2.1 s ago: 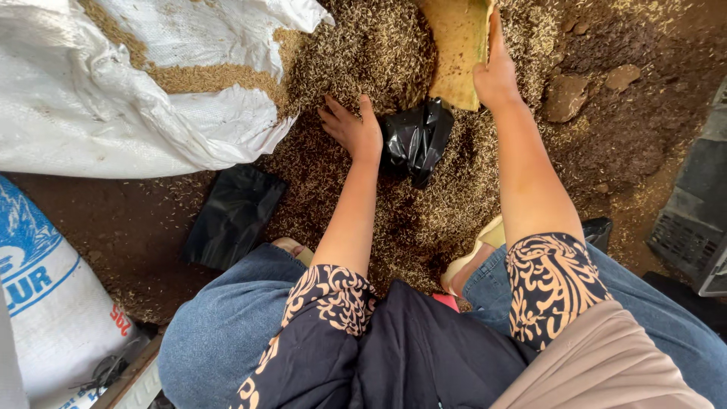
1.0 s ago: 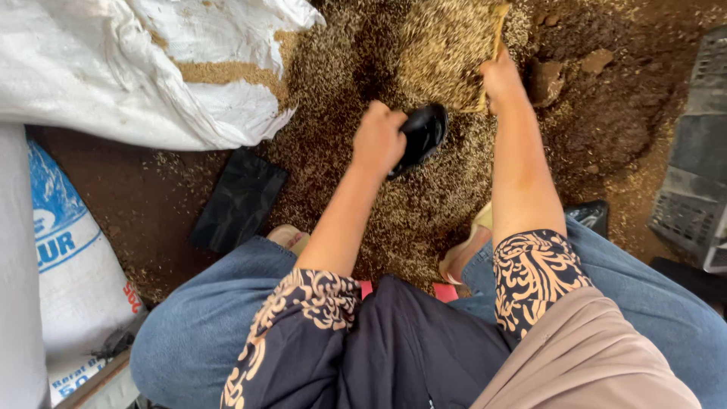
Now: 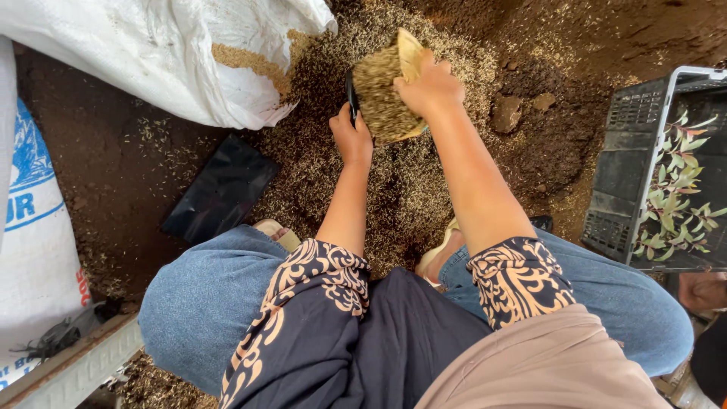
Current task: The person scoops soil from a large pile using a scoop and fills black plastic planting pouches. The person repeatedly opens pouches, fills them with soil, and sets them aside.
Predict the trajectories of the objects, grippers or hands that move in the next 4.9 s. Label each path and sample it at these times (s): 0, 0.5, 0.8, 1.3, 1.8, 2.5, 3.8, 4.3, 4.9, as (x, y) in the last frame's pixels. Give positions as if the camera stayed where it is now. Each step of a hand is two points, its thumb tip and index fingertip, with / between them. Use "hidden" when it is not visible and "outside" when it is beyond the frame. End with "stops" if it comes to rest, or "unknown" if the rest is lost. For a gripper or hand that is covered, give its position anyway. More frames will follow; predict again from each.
yellow plastic scoop: (395, 86) (391, 82) (446, 62) (457, 79) (457, 79) (447, 95) (436, 144) (410, 60) (458, 59)
black plastic planting pouch: (356, 100) (357, 110) (357, 115) (353, 112) (368, 90) (366, 101) (366, 101) (360, 100) (365, 88)
left hand: (357, 115)/(349, 105) (341, 123)/(336, 115) (335, 126)/(335, 120) (332, 126)/(327, 120) (320, 104)/(321, 104) (308, 129)/(300, 125) (387, 139)/(389, 130) (345, 112)/(321, 95) (350, 108)/(329, 96)
right hand: (402, 82)/(431, 52) (385, 89)/(420, 40) (438, 67)/(488, 34) (371, 107)/(377, 99) (402, 90)/(405, 87) (454, 106)/(470, 99) (446, 159)/(460, 146) (435, 66)/(455, 15) (462, 73)/(494, 34)

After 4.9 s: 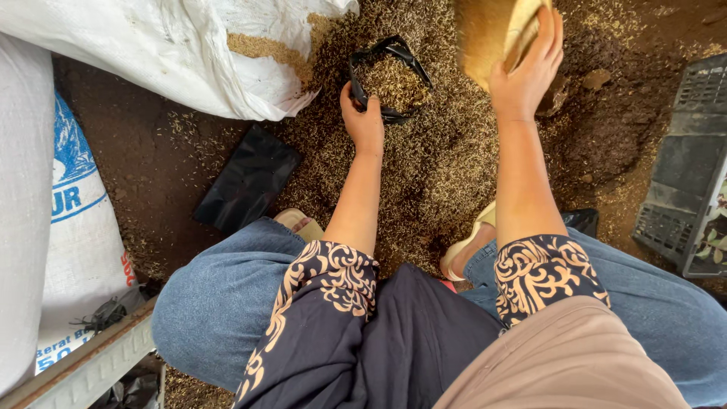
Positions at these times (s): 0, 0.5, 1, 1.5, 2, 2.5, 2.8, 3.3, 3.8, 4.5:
yellow plastic scoop: (498, 39) (526, 50) stops
black plastic planting pouch: (390, 80) (385, 79) (413, 82) (430, 83) (422, 89) (417, 89) (417, 88) (411, 77) (422, 83) (421, 76)
left hand: (374, 96)/(352, 82) (362, 98)/(355, 83) (363, 84)/(357, 73) (396, 86)/(405, 80) (438, 109)/(439, 92) (382, 113)/(378, 93) (387, 120)/(386, 98) (378, 123)/(382, 108) (390, 74)/(385, 53) (372, 84)/(369, 96)
right hand: (501, 57)/(543, 11) (415, 44)/(417, 42) (463, 78)/(467, 73) (416, 100)/(407, 104) (440, 93)/(430, 99) (421, 76)/(409, 88) (408, 81)/(404, 89) (408, 65)/(403, 77) (408, 87)/(402, 84) (451, 77)/(459, 66)

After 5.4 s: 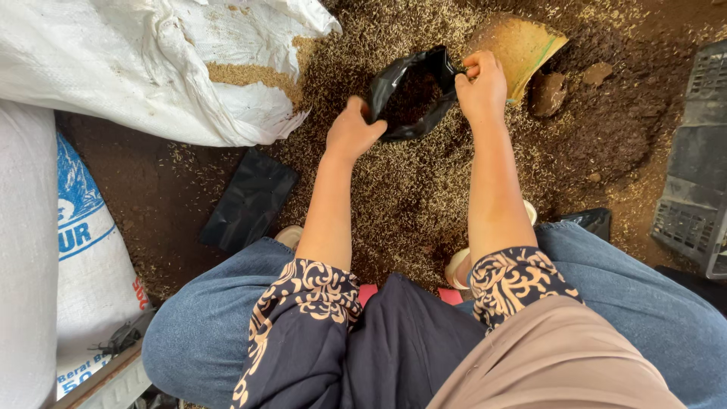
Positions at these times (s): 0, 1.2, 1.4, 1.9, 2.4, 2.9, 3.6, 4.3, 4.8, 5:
black plastic planting pouch: (413, 94) (429, 108) (422, 99) (418, 106) (422, 104) (424, 86) (416, 117) (435, 111) (424, 107) (426, 117)
left hand: (379, 123)/(366, 108) (433, 124)/(431, 122) (387, 97)/(384, 92) (379, 91)/(380, 83) (376, 102)/(375, 100) (425, 89)/(413, 79) (373, 121)/(369, 123) (376, 148)/(378, 137) (401, 110)/(384, 86) (396, 136)/(393, 130)
right hand: (464, 78)/(466, 66) (429, 123)/(425, 109) (457, 103)/(451, 105) (390, 62)/(409, 61) (404, 60)/(409, 62) (475, 66)/(473, 70) (459, 105)/(458, 117) (393, 147)/(381, 144) (439, 95)/(425, 87) (437, 151)/(428, 150)

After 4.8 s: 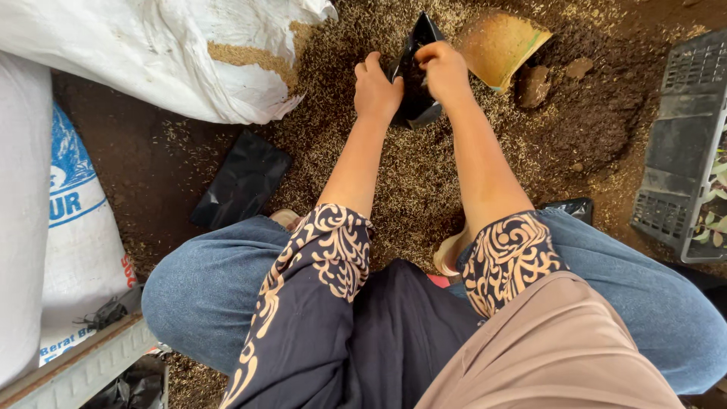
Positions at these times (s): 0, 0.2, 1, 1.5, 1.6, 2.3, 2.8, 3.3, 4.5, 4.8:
black plastic planting pouch: (418, 75) (420, 87) (427, 81) (435, 70) (433, 69) (437, 73) (418, 102) (432, 95) (439, 125) (442, 121)
left hand: (395, 79)/(379, 55) (390, 103)/(388, 98) (435, 104)/(430, 104) (405, 79)/(401, 89) (405, 75)/(401, 84) (425, 23)/(424, 29) (397, 123)/(384, 124) (400, 74)/(396, 63) (415, 80)/(409, 93) (411, 80)/(395, 83)
right hand: (432, 62)/(419, 55) (430, 122)/(422, 123) (424, 104)/(420, 92) (429, 104)/(422, 99) (425, 109)/(416, 100) (451, 91)/(472, 94) (443, 76)/(442, 74) (417, 98)/(406, 88) (434, 139)/(428, 117) (434, 131)/(433, 111)

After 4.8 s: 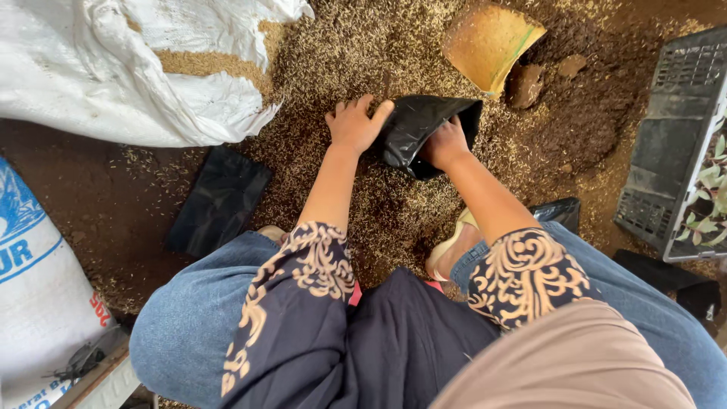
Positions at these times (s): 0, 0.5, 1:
black plastic planting pouch: (427, 134) (429, 123) (384, 122)
left hand: (393, 97)/(376, 97) (387, 107)/(384, 107) (349, 87)/(350, 92)
right hand: (419, 142)/(417, 120) (397, 140)/(390, 122) (407, 113)/(388, 108)

